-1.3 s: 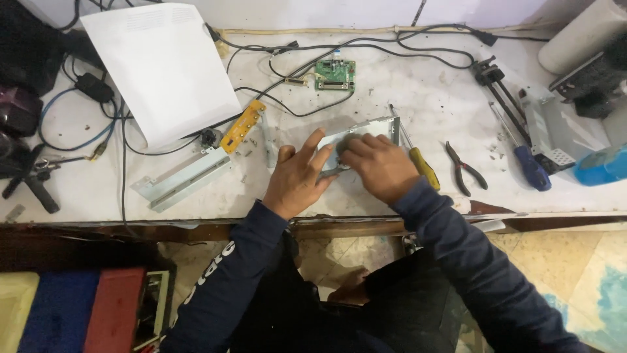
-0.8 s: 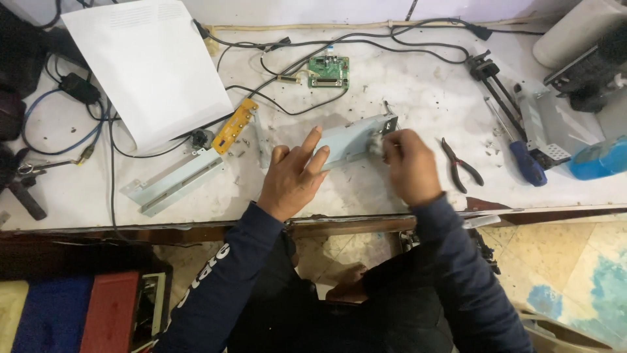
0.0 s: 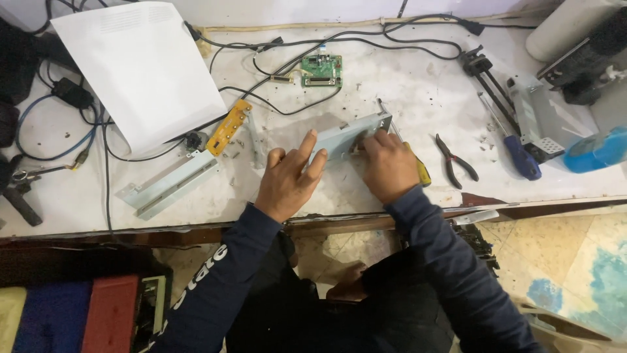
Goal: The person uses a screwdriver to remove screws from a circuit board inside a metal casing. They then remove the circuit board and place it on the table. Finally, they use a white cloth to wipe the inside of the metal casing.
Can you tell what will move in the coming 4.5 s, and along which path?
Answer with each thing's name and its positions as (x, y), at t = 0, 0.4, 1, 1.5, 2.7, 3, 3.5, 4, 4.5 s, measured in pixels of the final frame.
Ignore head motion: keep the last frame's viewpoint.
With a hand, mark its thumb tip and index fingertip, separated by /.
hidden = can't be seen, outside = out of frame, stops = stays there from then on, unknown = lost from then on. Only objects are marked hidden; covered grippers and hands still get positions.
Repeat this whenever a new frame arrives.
small white cloth wad: (360, 148) (346, 154) (355, 152) (362, 149) (327, 165) (328, 164) (329, 166) (326, 169) (378, 170)
right hand: (366, 152)/(364, 150) (351, 159)/(353, 157) (323, 165)/(326, 169) (361, 155)/(364, 147) (323, 170)/(318, 169) (325, 168)/(322, 168) (316, 169)/(325, 167) (312, 173)/(324, 164) (360, 166)/(364, 163)

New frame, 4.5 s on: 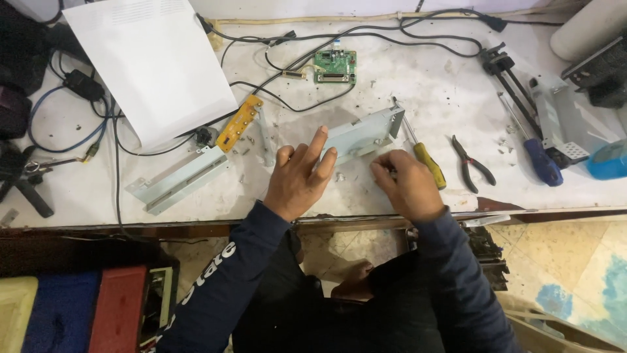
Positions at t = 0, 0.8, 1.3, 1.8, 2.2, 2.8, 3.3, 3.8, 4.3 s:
silver metal casing: (355, 137) (356, 138) (358, 140) (355, 137) (354, 138) (351, 133) (345, 132) (335, 117) (320, 102)
small white cloth wad: (390, 172) (361, 153) (375, 147) (389, 141) (383, 146) (385, 150) (386, 153) (336, 170) (372, 107)
left hand: (326, 159)/(336, 154) (326, 160)/(339, 152) (328, 160)/(339, 151) (322, 159)/(338, 151) (321, 158)/(335, 148) (322, 158)/(336, 149) (324, 158)/(330, 144) (323, 158)/(304, 141) (317, 148)/(280, 135)
right hand: (371, 167)/(375, 164) (368, 158)/(366, 156) (352, 167)/(354, 167) (391, 148)/(391, 144) (388, 148)/(388, 149) (368, 145)/(370, 146) (388, 158)/(389, 153) (342, 177)/(338, 174) (376, 109)/(376, 106)

